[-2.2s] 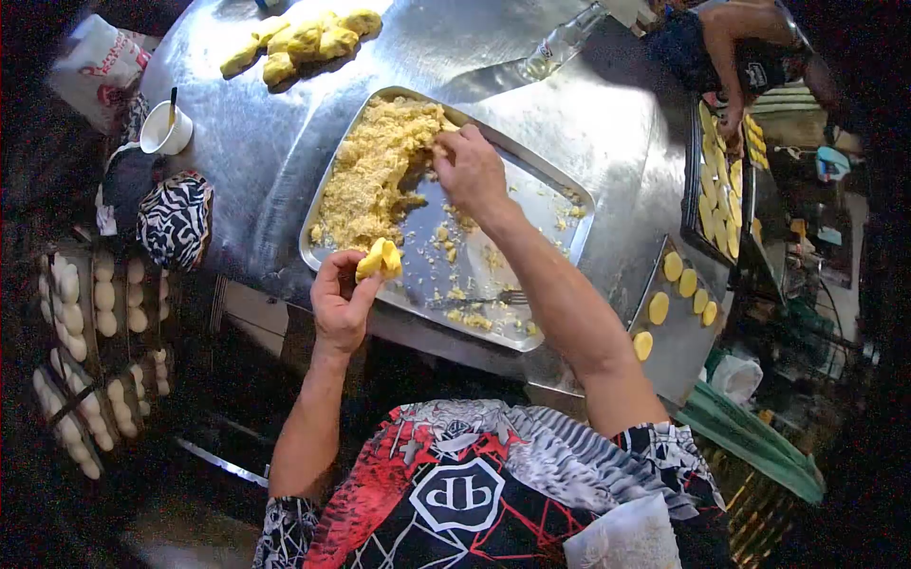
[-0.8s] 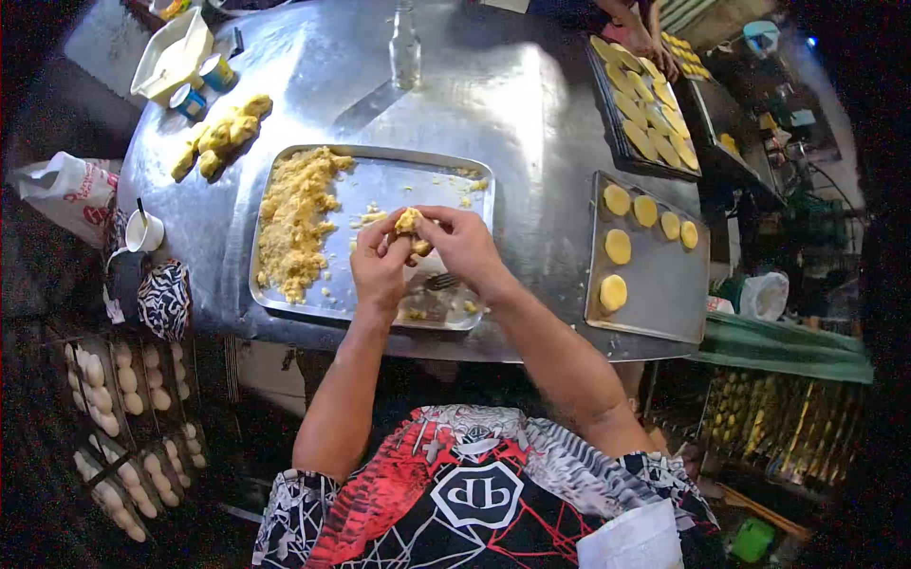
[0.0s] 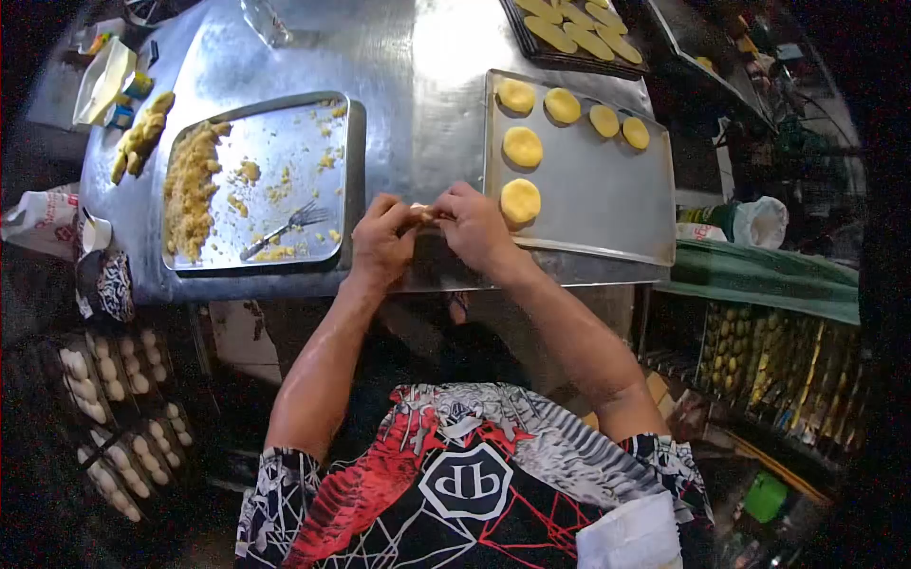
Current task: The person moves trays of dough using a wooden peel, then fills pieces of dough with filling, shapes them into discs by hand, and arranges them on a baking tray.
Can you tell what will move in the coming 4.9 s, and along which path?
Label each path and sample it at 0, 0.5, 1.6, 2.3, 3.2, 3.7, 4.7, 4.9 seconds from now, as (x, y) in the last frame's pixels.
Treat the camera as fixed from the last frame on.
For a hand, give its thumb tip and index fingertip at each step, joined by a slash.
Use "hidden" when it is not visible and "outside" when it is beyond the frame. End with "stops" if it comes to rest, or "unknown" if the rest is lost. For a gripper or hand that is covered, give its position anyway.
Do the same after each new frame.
yellow dough piece: (423, 213) (416, 214) (450, 212) (566, 146) stops
yellow dough piece: hidden hidden hidden hidden (127, 165) (225, 168) (214, 268) (164, 257)
left hand: (417, 225)/(417, 205) (394, 224)/(393, 186) (446, 222)/(438, 185) (276, 158)/(265, 142) (130, 171)/(122, 171) (215, 175)/(221, 145) (212, 273)/(214, 264) (159, 262)/(161, 256)
right hand: (441, 219)/(432, 205) (431, 212)/(417, 194) (454, 214)/(454, 196) (571, 155)/(576, 138) (394, 195)/(404, 184) (269, 193)/(269, 117) (215, 240)/(207, 228) (181, 229)/(175, 219)

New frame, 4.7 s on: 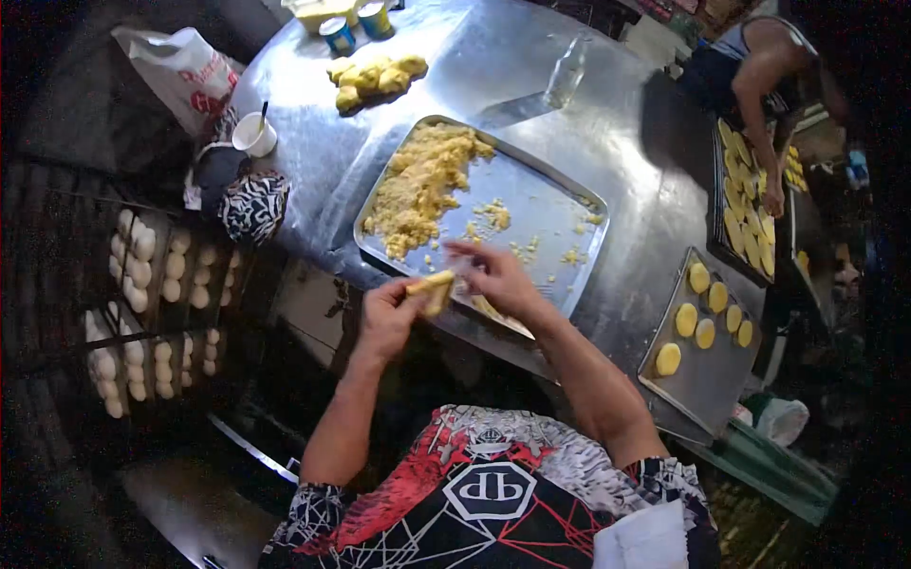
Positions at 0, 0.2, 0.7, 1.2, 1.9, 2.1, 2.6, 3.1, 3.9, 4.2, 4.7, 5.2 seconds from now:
yellow dough piece: (433, 290) (372, 240) (372, 226) (474, 240) (489, 219) (497, 226) (599, 309) (611, 341) (606, 338) (607, 340) (597, 335) (610, 337)
left hand: (422, 291)/(425, 282) (361, 240)/(363, 234) (365, 230)/(362, 221) (457, 237)/(473, 228) (475, 220)/(482, 199) (487, 233)/(493, 210) (606, 321)/(605, 303) (610, 350)/(615, 330) (613, 347)/(638, 329) (611, 347)/(611, 339) (603, 341)/(604, 333) (596, 360)/(613, 336)
right hand: (457, 272)/(448, 252) (404, 226)/(403, 212) (421, 236)/(419, 222) (494, 248)/(493, 230) (493, 227)/(494, 208) (505, 236)/(504, 221) (610, 311)/(604, 300) (618, 349)/(620, 340) (606, 341)/(608, 325) (615, 348)/(614, 336) (605, 338)/(606, 331) (608, 369)/(625, 345)

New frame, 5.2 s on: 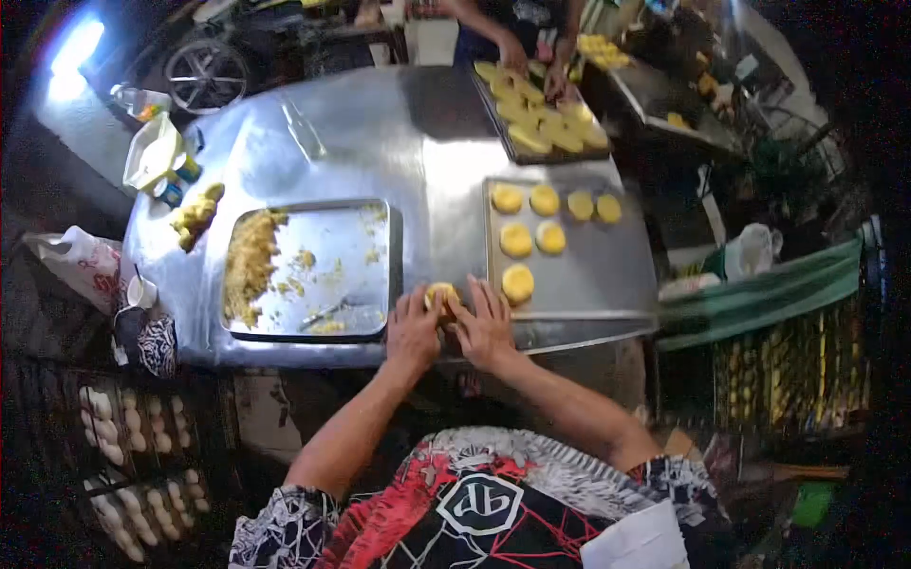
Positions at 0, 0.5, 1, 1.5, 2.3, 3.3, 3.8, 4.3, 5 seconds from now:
yellow dough piece: (441, 299) (444, 301) (444, 306) (525, 281) stops
yellow dough disc: (517, 283) (517, 283) (517, 283) (551, 280) stops
yellow dough piece: hidden hidden hidden hidden (191, 238) (262, 310) (219, 300) (220, 300) (262, 273)
left hand: (439, 325)/(439, 295) (420, 297)/(417, 283) (438, 308)/(432, 300) (530, 297)/(528, 270) (186, 234)/(187, 240) (262, 317)/(261, 305) (218, 306)/(215, 301) (219, 303)/(215, 296) (259, 271)/(259, 260)
right hand: (456, 325)/(454, 296) (445, 250)/(445, 233) (452, 314)/(454, 297) (550, 310)/(556, 281) (369, 286)/(363, 274) (262, 314)/(261, 301) (243, 279)/(243, 259) (272, 280)/(267, 270) (309, 260)/(306, 239)

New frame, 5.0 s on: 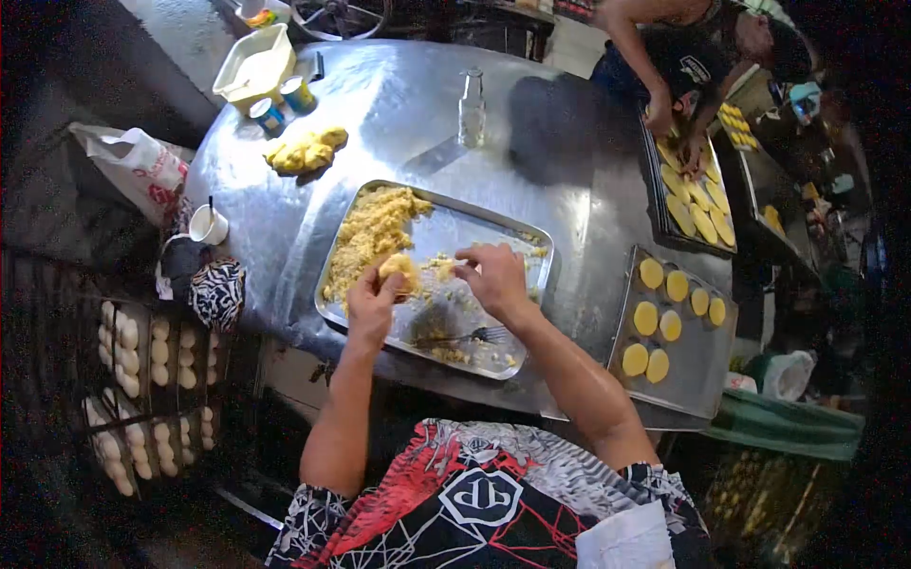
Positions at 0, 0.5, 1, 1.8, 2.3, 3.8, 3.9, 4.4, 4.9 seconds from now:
yellow dough piece: (399, 273) (368, 266) (408, 307) (481, 283) (578, 342) (584, 353) (589, 356) (597, 363) (697, 337)
left hand: (398, 272)/(395, 254) (370, 272)/(372, 249) (399, 307)/(399, 291) (475, 285)/(487, 267) (578, 344)/(577, 332) (566, 369)/(585, 348) (567, 376)/(586, 351) (586, 368)/(585, 353) (640, 365)/(646, 340)
right hand: (461, 277)/(462, 251) (430, 285)/(427, 273) (432, 298)/(427, 277) (491, 284)/(493, 270) (587, 345)/(580, 335) (591, 371)/(590, 354) (590, 380)/(593, 360) (600, 374)/(605, 357) (682, 353)/(696, 337)

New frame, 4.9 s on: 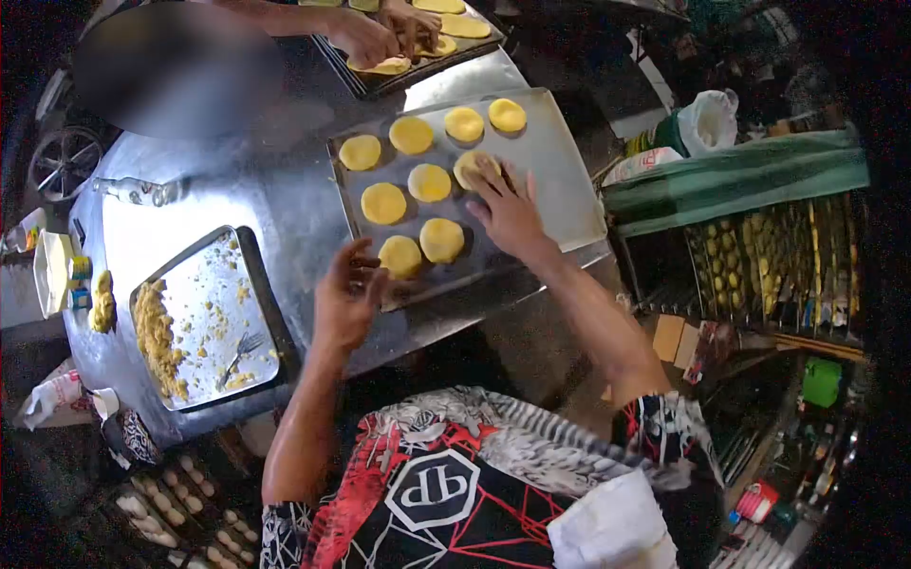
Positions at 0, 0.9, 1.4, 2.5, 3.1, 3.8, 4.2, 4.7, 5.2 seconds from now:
yellow dough piece: hidden (74, 336) (106, 385) (131, 417) (129, 416) (128, 376) (134, 380) (301, 354) (304, 329)
left hand: (379, 276)/(365, 243) (97, 309)/(99, 315) (126, 371)/(121, 365) (162, 406)/(161, 399) (158, 385)/(164, 371) (162, 349)/(166, 332) (172, 355)/(171, 332) (319, 325)/(312, 300) (323, 320)/(316, 302)
right hand: (472, 203)/(476, 171) (281, 289)/(289, 267) (233, 319)/(226, 306) (164, 369)/(158, 361) (167, 370)/(166, 359) (188, 326)/(174, 306) (181, 349)/(180, 326) (332, 310)/(331, 296) (339, 312)/(331, 293)

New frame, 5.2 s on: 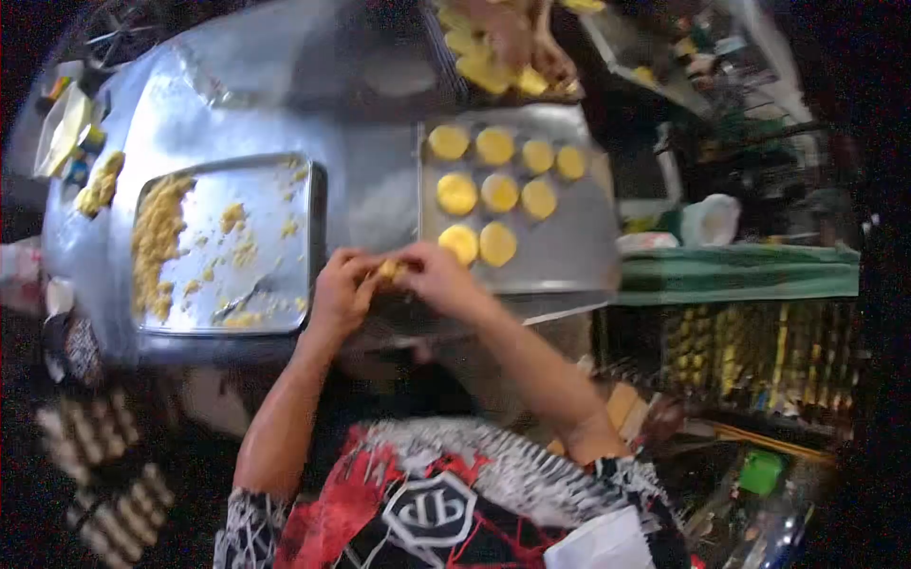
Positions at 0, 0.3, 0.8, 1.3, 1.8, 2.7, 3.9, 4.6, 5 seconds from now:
yellow dough piece: (391, 270) (383, 268) (380, 273) (382, 265) (455, 282) (535, 239) (539, 244) (539, 244) hidden
yellow dough piece: hidden hidden hidden hidden hidden hidden (157, 297) (139, 305) (139, 300)
left hand: (378, 277)/(377, 257) (371, 275)/(374, 249) (376, 281)/(375, 263) (369, 297)/(376, 266) (448, 295)/(453, 259) (119, 216)/(116, 212) (156, 298)/(157, 285) (136, 310)/(137, 301) (137, 302)/(132, 290)
right hand: (397, 275)/(394, 255) (401, 272)/(394, 261) (391, 272)/(383, 260) (405, 284)/(396, 257) (461, 295)/(457, 274) (508, 230)/(508, 227) (167, 305)/(161, 290) (157, 257)/(147, 233) (166, 265)/(163, 255)

